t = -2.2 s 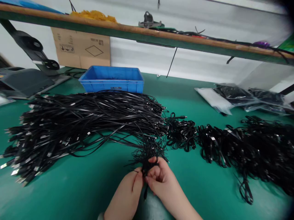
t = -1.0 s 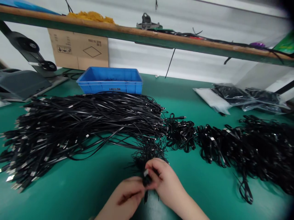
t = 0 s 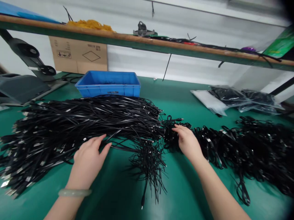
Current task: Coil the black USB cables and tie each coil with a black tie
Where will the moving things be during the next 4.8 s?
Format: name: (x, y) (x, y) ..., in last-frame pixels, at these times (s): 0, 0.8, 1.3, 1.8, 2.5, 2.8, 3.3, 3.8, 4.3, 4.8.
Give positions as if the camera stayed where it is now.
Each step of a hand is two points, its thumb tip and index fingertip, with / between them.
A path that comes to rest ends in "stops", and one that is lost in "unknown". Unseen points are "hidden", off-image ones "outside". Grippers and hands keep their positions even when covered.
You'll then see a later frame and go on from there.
black USB cable: hidden (165, 177) (115, 182) (128, 186) (122, 173) (119, 169) (136, 164) (136, 181) (133, 169) (136, 173)
black twist tie: hidden hidden hidden hidden hidden (139, 165) (129, 171) (129, 184) (138, 170) (142, 174)
right hand: (180, 137)/(171, 132) (180, 137)/(166, 134) (136, 206)/(131, 206) (140, 190)/(135, 195) (142, 168)/(141, 169) (142, 163)/(140, 166) (125, 174)/(133, 159) (135, 187)/(127, 181) (141, 172)/(137, 177) (139, 175)/(142, 179)

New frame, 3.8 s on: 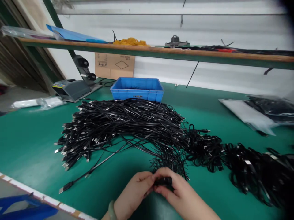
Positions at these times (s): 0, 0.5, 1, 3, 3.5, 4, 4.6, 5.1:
black USB cable: (162, 182) (158, 169) (162, 174) hidden hidden hidden hidden hidden
black USB cable: hidden hidden hidden (161, 187) (165, 188) (150, 171) (149, 166) (165, 171)
black twist tie: (155, 183) (162, 172) (167, 177) hidden hidden hidden hidden hidden
black twist tie: hidden hidden hidden hidden hidden hidden (173, 162) (154, 173)
left hand: (159, 175)/(153, 192) (155, 170)/(162, 180) (162, 177)/(162, 175) (151, 183)/(147, 192) unknown
right hand: (160, 188)/(152, 179) (165, 175)/(161, 179) (165, 177)/(167, 182) (182, 210)/(171, 198) (165, 181)/(165, 179) (173, 172)/(174, 173) (174, 163)/(174, 167) unknown

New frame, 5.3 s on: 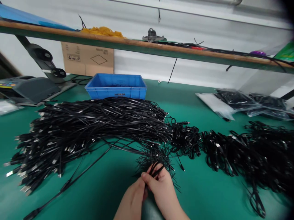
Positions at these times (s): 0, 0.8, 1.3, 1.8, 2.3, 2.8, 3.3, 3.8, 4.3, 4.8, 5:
black USB cable: (153, 173) (147, 181) (148, 183) (145, 178) (177, 133) hidden hidden hidden hidden hidden hidden
black USB cable: hidden hidden hidden hidden hidden (189, 191) (127, 174) (137, 216) (148, 187) (142, 182) (138, 179)
black twist tie: (142, 176) (140, 180) (147, 176) (146, 189) hidden hidden hidden hidden hidden hidden hidden
left hand: (148, 180)/(153, 177) (138, 173)/(142, 194) (143, 190)/(149, 196) (146, 184)/(149, 215) (151, 178)/(155, 178) (142, 165)/(156, 162) (124, 175)/(130, 174) outside (140, 173)/(135, 182) (147, 178)/(148, 189) (145, 173)/(145, 185)
right hand: (141, 171)/(148, 176) (146, 177)/(142, 184) (150, 174)/(150, 180) (145, 188)/(149, 176) (171, 135)/(170, 131) unknown

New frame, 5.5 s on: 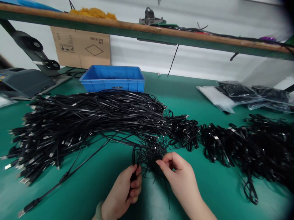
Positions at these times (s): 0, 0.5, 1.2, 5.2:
black USB cable: (136, 166) (147, 167) (144, 169) hidden
black twist tie: (157, 162) (143, 174) (148, 169) hidden
left hand: (139, 164)/(138, 174) (143, 169)/(145, 179) (136, 168)/(148, 174) (121, 138)/(119, 141)
right hand: (157, 162)/(163, 169) (144, 175)/(144, 162) (150, 171)/(145, 177) unknown

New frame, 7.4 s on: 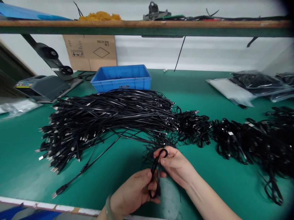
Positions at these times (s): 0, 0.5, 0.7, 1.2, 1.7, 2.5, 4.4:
black USB cable: (157, 173) (138, 163) (135, 162) (152, 168) (147, 166) (152, 165) hidden
black twist tie: hidden hidden (156, 172) (147, 173) (148, 164) (152, 165) hidden
left hand: (154, 172)/(161, 178) (143, 165)/(143, 172) (139, 164)/(139, 169) (146, 170)/(148, 178) (141, 164)/(150, 176) (149, 167)/(153, 170) (118, 149)/(122, 154)
right hand: (161, 164)/(163, 157) (161, 172)/(160, 173) (160, 170)/(157, 175) (146, 175)/(148, 172) (153, 163)/(149, 167) (156, 164)/(155, 168) unknown

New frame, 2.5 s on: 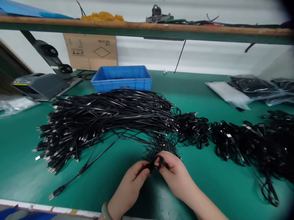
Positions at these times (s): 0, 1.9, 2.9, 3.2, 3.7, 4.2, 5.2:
black USB cable: hidden (156, 115) (150, 169) (156, 167) (135, 164) (147, 161) (149, 174)
black twist tie: hidden hidden hidden hidden hidden (148, 172) (152, 163)
left hand: (150, 168)/(153, 171) (120, 150)/(123, 154) (145, 159)/(138, 170) (148, 160)/(148, 171) (141, 165)/(142, 171) (148, 173)/(148, 176) (139, 161)/(155, 178)

